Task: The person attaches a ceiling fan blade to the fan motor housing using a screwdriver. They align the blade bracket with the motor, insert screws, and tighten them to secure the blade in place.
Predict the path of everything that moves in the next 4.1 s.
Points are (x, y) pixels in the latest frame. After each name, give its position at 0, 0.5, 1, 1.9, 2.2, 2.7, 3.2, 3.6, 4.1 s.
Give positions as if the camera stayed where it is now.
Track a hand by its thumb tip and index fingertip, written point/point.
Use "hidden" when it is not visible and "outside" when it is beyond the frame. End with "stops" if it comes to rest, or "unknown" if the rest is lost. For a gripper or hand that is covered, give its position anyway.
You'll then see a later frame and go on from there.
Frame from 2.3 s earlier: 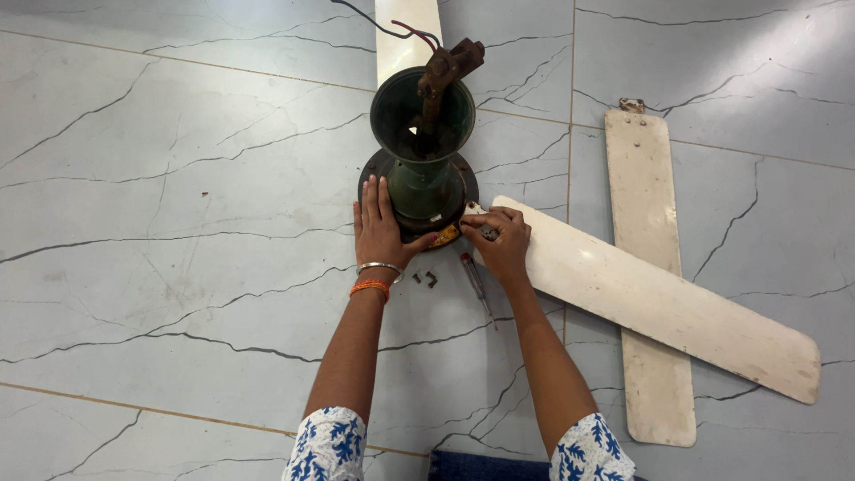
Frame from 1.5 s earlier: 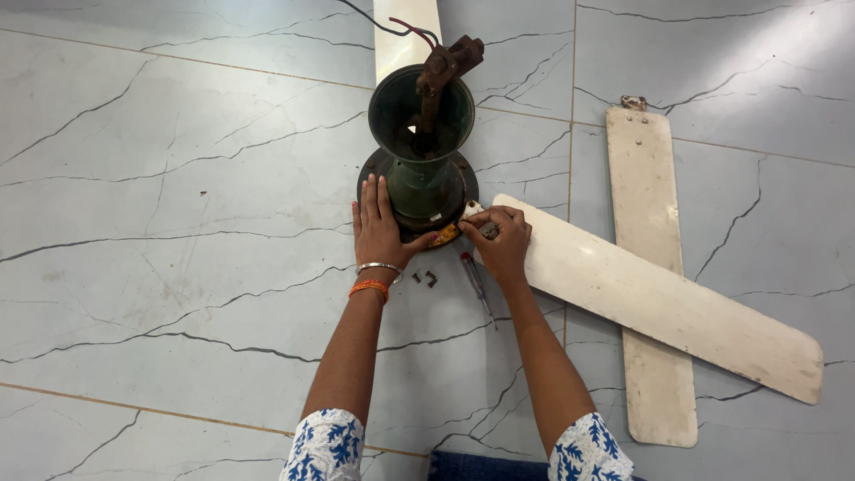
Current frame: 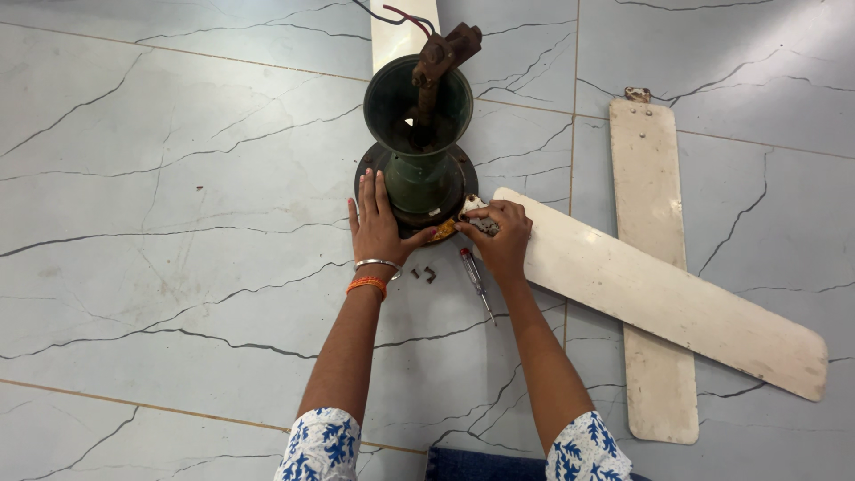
small dark screw: (464, 218) (462, 217) (462, 217) (463, 214) (463, 213) (447, 235) (435, 259) (434, 266) (443, 271)
right hand: (455, 226)/(470, 215) (454, 228)/(471, 221) (459, 224)/(475, 219) (466, 219)/(474, 214) (463, 215)/(471, 211) (449, 239)/(455, 231) (435, 261)/(436, 260) (433, 264)/(433, 261) (455, 264)/(451, 254)

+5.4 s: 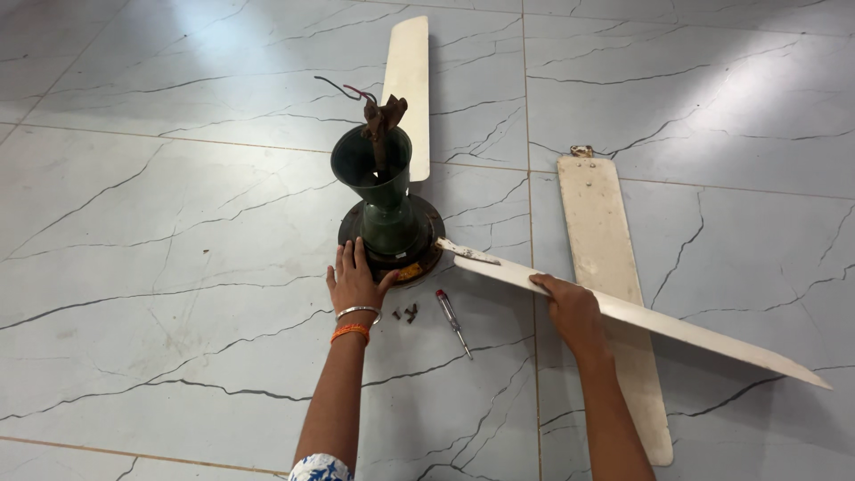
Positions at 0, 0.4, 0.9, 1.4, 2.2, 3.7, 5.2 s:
white fan blade with bracket: (628, 311) (633, 302) (629, 277) (582, 225) (560, 230) (598, 288) (597, 275)
left hand: (399, 273)/(357, 238) (420, 276)/(397, 259) (552, 279)/(520, 214) (509, 217)/(507, 226) (533, 222)/(499, 197) (572, 317)/(563, 286) (435, 252)/(436, 226)
right hand: (553, 296)/(536, 276) (565, 271)/(561, 260) (602, 259)/(622, 249) (654, 270)/(684, 258) (638, 292)/(652, 280) (625, 311)/(639, 302) (581, 292)/(589, 276)

